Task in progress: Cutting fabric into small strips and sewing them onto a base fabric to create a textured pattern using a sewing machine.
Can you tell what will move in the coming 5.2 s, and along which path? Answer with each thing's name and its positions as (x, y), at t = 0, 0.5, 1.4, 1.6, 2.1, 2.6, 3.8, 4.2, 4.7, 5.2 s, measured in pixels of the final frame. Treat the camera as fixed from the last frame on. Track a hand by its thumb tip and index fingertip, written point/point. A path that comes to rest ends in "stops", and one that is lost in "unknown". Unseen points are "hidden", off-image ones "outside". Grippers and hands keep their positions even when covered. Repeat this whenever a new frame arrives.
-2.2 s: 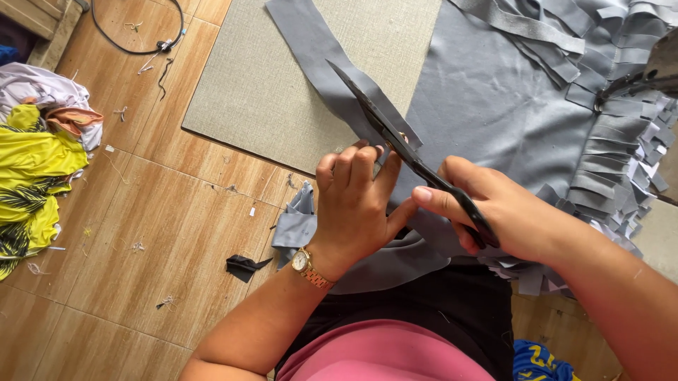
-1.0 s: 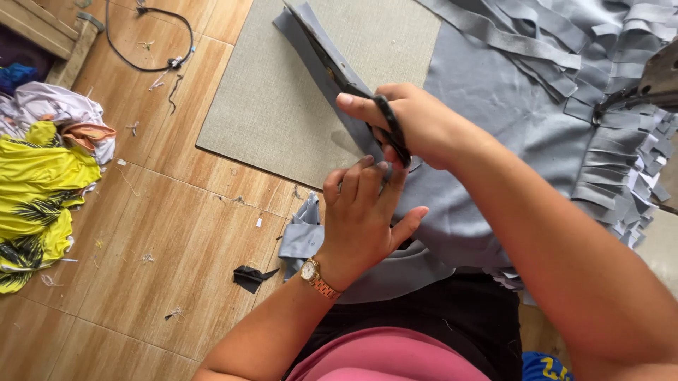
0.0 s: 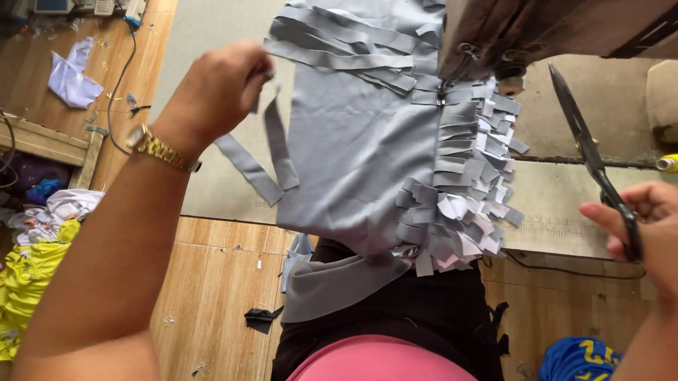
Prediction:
black tailor scissors: (591, 159) (586, 146) (596, 143) (594, 143) (579, 147) stops
grey base fabric with fringe: (381, 138) (381, 138) (381, 138) (381, 138) (381, 138) (381, 138) (384, 158) (400, 140) stops
bunch of grey fabric strips: (344, 44) (344, 44) (300, 61) (253, 125) (226, 144) stops
grey fabric strip: (278, 143) outside hidden hidden hidden hidden hidden hidden hidden hidden
left hand: (262, 74)/(267, 73) outside (282, 68)/(279, 59) (222, 135)/(229, 128) (214, 207)/(225, 189) (327, 326)/(324, 267) (338, 273)/(329, 237) (326, 266)/(306, 283) (375, 185)/(372, 141) (383, 180)/(400, 134)
right hand: (586, 204)/(615, 203) (577, 193)/(603, 197) (595, 188)/(620, 190) (594, 189)/(619, 191) (567, 204)/(581, 196) (425, 315)/(410, 294) (457, 302)/(463, 307) (461, 329)/(456, 328) (395, 212)/(427, 162) (446, 215)/(478, 150)

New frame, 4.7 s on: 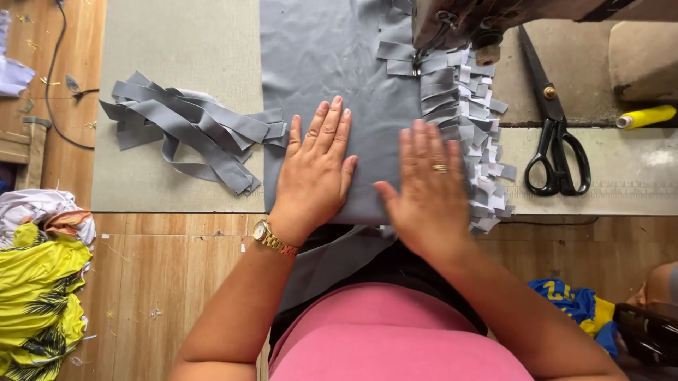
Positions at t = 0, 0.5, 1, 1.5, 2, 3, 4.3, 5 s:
bunch of grey fabric strips: (191, 125) (191, 125) (191, 125) (191, 125) (191, 125) (191, 125) (192, 127) (208, 130)
grey fabric strip: hidden hidden hidden hidden hidden (251, 124) (239, 123) (286, 76)
left hand: (355, 158)/(349, 112) (363, 152)/(377, 103) (391, 154)/(377, 102) (369, 156)/(368, 109) (370, 167)/(356, 122) (128, 154)/(139, 87) (138, 135)/(140, 94) (141, 116)/(154, 107)
right hand: (377, 184)/(405, 131) (428, 183)/(457, 116) (412, 165)/(442, 112) (376, 163)/(375, 119) (451, 206)/(491, 154) (262, 135)/(267, 120) (274, 137)/(283, 131) (344, 57)/(342, 50)

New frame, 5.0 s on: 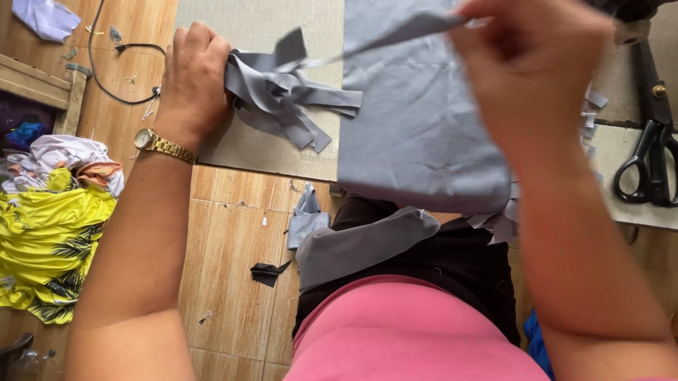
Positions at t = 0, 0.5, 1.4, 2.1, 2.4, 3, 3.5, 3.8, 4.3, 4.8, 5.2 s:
grey base fabric with fringe: (424, 106) (424, 106) (424, 106) (424, 106) (424, 106) (424, 106) (424, 106) (424, 106) (483, 106) (481, 114) (479, 111)
bunch of grey fabric strips: (270, 93) (242, 92) stops
grey fabric strip: (387, 37) (646, 133) (484, 63) (481, 58) (434, 51) (502, 61) (483, 63) (433, 55) (443, 49) (436, 45) (435, 46)
left hand: (209, 70)/(222, 62) (344, 116)/(358, 36) (446, 47)/(434, 55) (446, 53)/(451, 31) (489, 103)/(507, 59) (485, 106)/(491, 60) (456, 52)/(449, 66) (483, 97)/(494, 79) (485, 117)/(504, 73) (479, 116)/(512, 77) (476, 117)/(503, 72)
right hand: (455, 22)/(460, 13) outside (559, 75)/(553, 64) (556, 60)/(570, 53) (562, 61)/(603, 60) (527, 118)/(544, 106) (533, 118)/(544, 109) (533, 112)/(548, 90) (510, 124)/(525, 86) (500, 129)/(518, 89) (499, 126)/(532, 69)

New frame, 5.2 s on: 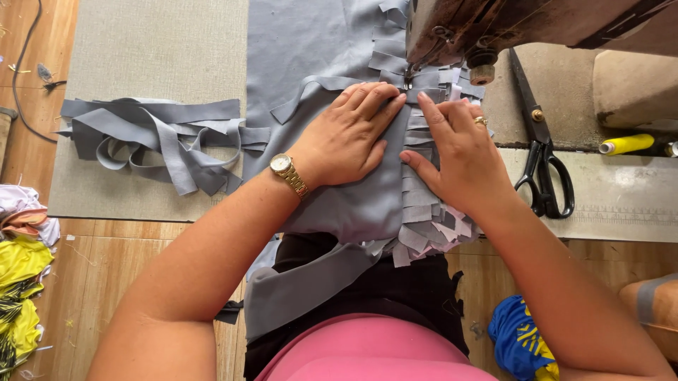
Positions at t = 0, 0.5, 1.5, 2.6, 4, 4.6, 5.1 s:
black tailor scissors: (538, 127) (538, 127) (538, 127) (538, 127) (535, 121) (434, 216) (403, 158)
grey base fabric with fringe: (390, 138) (392, 142) (397, 130) (414, 128) (363, 122) stops
grey fabric strip: (334, 81) (330, 84) (328, 83) (334, 80) (369, 80) (352, 80) (349, 72)
left hand: (382, 146)/(399, 103) (380, 149)/(403, 106) (380, 150)/(402, 101) (389, 140)/(405, 91) (357, 81)/(352, 60) (326, 78)/(329, 66) (317, 64)/(336, 44)
right hand: (405, 152)/(423, 99) (407, 156)/(425, 114) (413, 149)/(425, 119) (422, 127)/(427, 109) (519, 199)/(543, 174) (500, 295)/(459, 280) (447, 191)/(413, 210)

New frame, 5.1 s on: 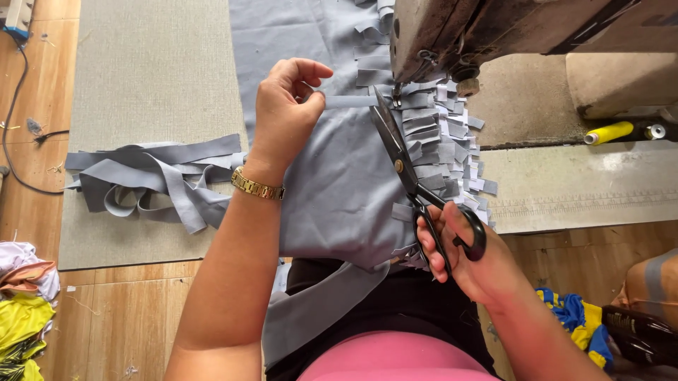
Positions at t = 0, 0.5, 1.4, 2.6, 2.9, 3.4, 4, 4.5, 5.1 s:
black tailor scissors: (405, 175) (431, 195) (537, 151) stops
grey base fabric with fringe: (350, 138) (350, 138) (350, 138) (350, 138) (350, 138) (350, 138) (350, 138) (350, 138) (400, 159)
grey fabric strip: (344, 102) (329, 109) (333, 144) (376, 204) (383, 129) (390, 119) (352, 120) (352, 117) (367, 121)
left hand: (313, 97)/(330, 78) (303, 100)/(327, 86) (324, 182)/(346, 165) (362, 200)/(373, 178) (360, 130)/(370, 122) (366, 112)/(373, 113) (403, 171)/(397, 123) (397, 174)/(391, 120) (396, 174)/(391, 117)
right hand: (452, 202)/(421, 223) (460, 243)/(455, 243) (475, 233)/(468, 190) (396, 209)/(391, 211) (413, 124)/(417, 128) (427, 113)/(439, 121) (420, 139)/(423, 124) (416, 154)/(464, 93) (413, 156)/(401, 131)

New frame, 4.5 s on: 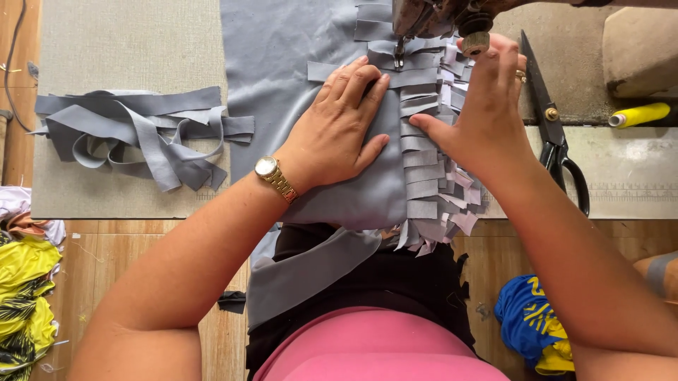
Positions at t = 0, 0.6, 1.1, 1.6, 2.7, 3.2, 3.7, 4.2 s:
black tailor scissors: (552, 125) (552, 125) (552, 125) (552, 125) (552, 125) (507, 156) (406, 143) (398, 133)
grey base fabric with fringe: (390, 119) (389, 119) (389, 118) (389, 115) (350, 118) stops
grey fabric strip: (344, 71) (362, 77) (352, 70) (351, 68) (371, 56) (352, 53) (344, 47) (339, 51)
left hand: (389, 139)/(388, 77) (389, 140)/(388, 74) (383, 139)/(394, 77) (381, 139)/(393, 76) (366, 73)/(365, 48) (331, 43)/(321, 37) (325, 31)/(313, 24) (326, 39)/(316, 27)
right hand: (414, 120)/(476, 50) (411, 121)/(399, 91) (414, 119)/(408, 87) (417, 115)/(411, 92) (525, 165)/(555, 129) (555, 247)/(536, 218) (472, 175)/(428, 208) (431, 168)/(425, 193)

